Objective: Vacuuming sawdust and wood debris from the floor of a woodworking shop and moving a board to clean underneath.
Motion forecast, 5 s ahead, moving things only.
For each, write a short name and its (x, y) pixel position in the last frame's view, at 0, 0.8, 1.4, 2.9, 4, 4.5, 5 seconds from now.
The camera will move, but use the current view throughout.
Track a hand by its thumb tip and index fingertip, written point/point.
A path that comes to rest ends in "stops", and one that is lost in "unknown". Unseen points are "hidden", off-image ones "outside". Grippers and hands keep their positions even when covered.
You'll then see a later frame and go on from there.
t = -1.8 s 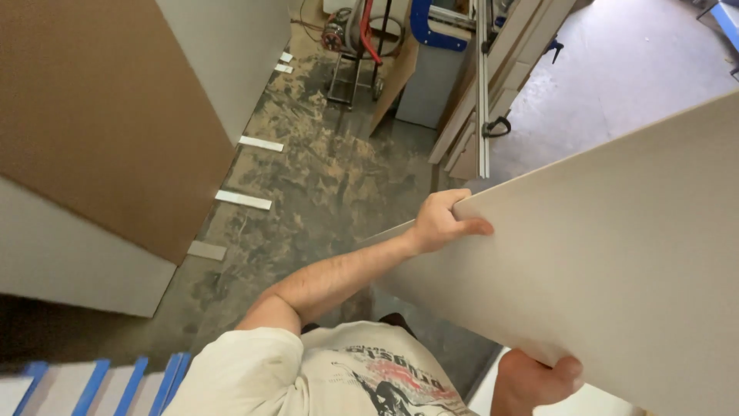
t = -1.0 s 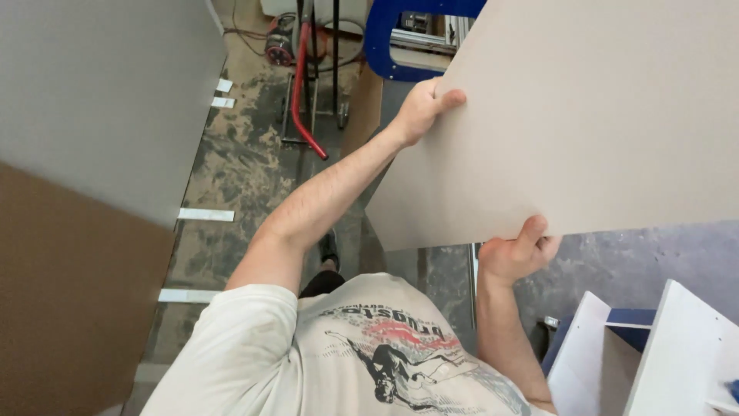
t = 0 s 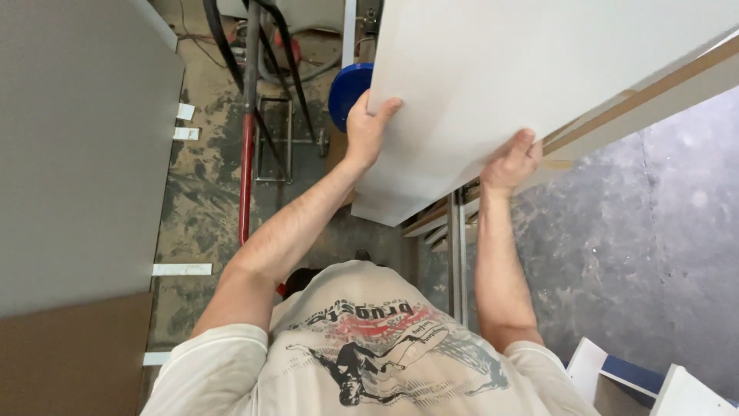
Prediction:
large white board: (485, 87) (498, 16) (478, 2) (424, 97) hidden hidden hidden
left hand: (403, 98)/(391, 93) (428, 64)/(406, 81) (417, 40)/(403, 60) (269, 257)/(272, 254) outside outside outside
right hand: (526, 136)/(512, 134) (535, 65)/(514, 68) (534, 22)/(518, 22) (294, 258)/(302, 268) outside outside outside

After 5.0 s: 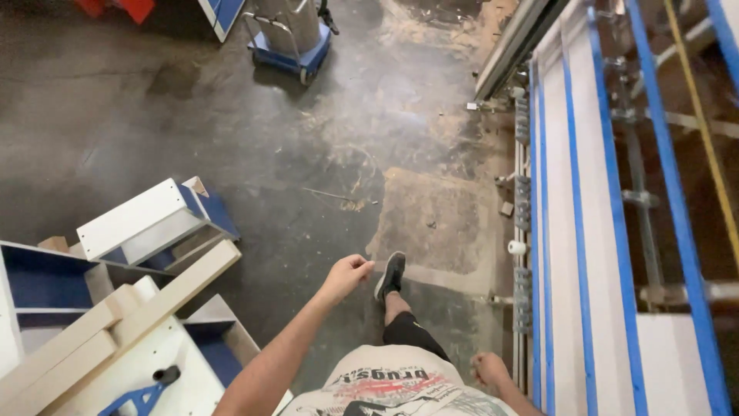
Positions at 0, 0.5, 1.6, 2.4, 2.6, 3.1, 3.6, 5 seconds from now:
left hand: (371, 265)/(367, 279) (359, 106)/(357, 115) outside outside outside outside outside outside
right hand: (472, 362)/(473, 373) (441, 161)/(439, 168) outside outside outside outside outside outside

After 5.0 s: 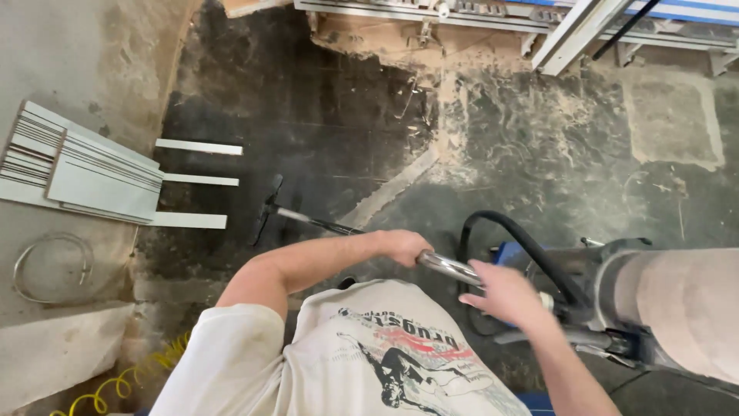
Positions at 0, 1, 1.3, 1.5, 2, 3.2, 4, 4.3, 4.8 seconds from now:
chrome vacuum wand with floor nozzle and hose: (369, 237) (329, 74) (295, 33) (272, 8) outside (237, 6) outside outside outside
left hand: (412, 263)/(420, 261) (349, 65)/(357, 66) (309, 11)/(314, 10) outside outside outside outside outside outside
right hand: (471, 297)/(481, 264) (389, 73)/(393, 72) (345, 12)/(350, 12) outside outside outside outside outside outside

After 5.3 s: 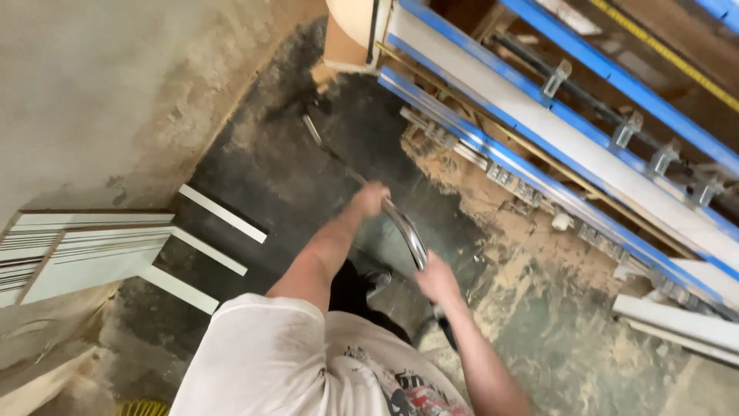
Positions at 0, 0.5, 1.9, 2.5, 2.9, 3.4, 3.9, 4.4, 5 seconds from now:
chrome vacuum wand with floor nozzle and hose: (361, 183) (341, 143) (351, 189) (381, 229) (373, 177) (383, 228) (414, 319) (451, 386) (444, 309)
left hand: (380, 200)/(386, 198) (355, 165)/(362, 163) (367, 204)/(363, 203) (396, 236)/(386, 226) (369, 189)/(381, 179) (392, 252)/(398, 246) (417, 330)/(420, 321) (446, 398)/(447, 397) (433, 320)/(441, 316)
right hand: (419, 270)/(420, 257) (372, 231)/(378, 227) (359, 281)/(370, 286) (392, 347)/(405, 349) (372, 256)/(382, 258) (384, 335)/(396, 341) outside outside outside

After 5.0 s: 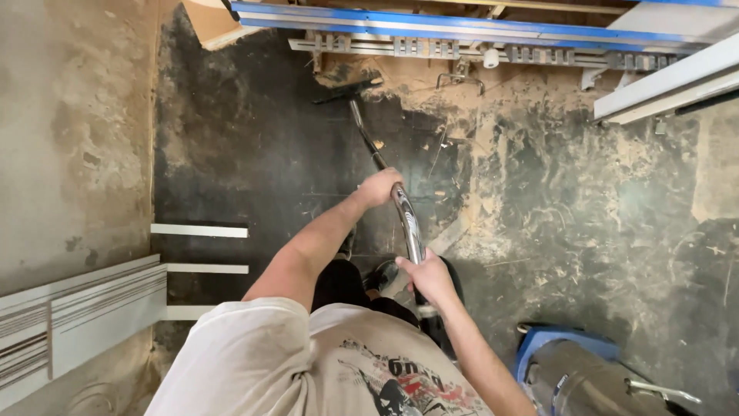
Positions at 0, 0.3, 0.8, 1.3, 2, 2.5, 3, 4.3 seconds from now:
chrome vacuum wand with floor nozzle and hose: (385, 171) (387, 155) (377, 120) (382, 148) (409, 246) (424, 176) (435, 123) (459, 271)
left hand: (397, 197)/(402, 189) (396, 186)/(405, 180) (376, 138)/(385, 130) (387, 171)/(391, 166) (413, 269)/(417, 273) (426, 200)/(426, 199) (434, 133)/(437, 132) (458, 293)/(467, 291)
right hand: (398, 264)/(410, 269) (391, 249)/(402, 258) (364, 192)/(368, 192) (381, 241)/(384, 241) (421, 361)/(427, 364) (429, 277)/(433, 278) (431, 189)/(433, 189) (478, 388)/(486, 395)

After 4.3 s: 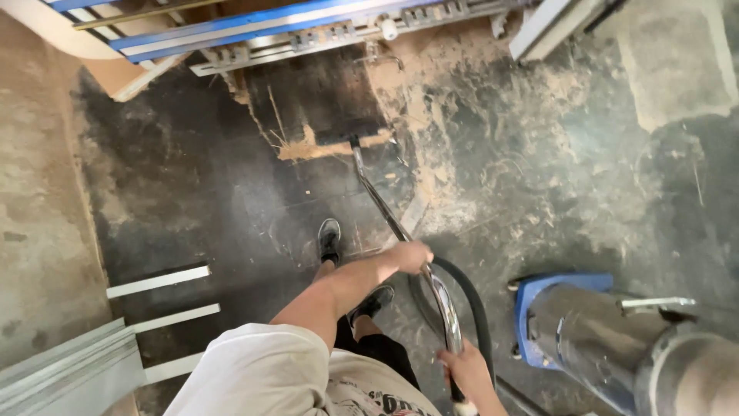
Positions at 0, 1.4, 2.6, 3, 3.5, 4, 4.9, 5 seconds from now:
chrome vacuum wand with floor nozzle and hose: (403, 237) (301, 145) (291, 190) (269, 159) (363, 192) (482, 218) (251, 182) (250, 187)
left hand: (417, 263)/(427, 259) (324, 176)/(329, 171) (328, 206)/(331, 204) (297, 178)/(304, 175) (389, 204)/(402, 195) (515, 229)/(523, 226) (278, 194)/(276, 174) (281, 199)/(279, 181)
right hand: (438, 348)/(448, 353) (327, 232)/(326, 238) (367, 264)/(375, 261) (332, 231)/(338, 230) (459, 254)/(465, 251) (609, 301)/(629, 299) (302, 225)/(315, 216) (308, 234)/(322, 221)

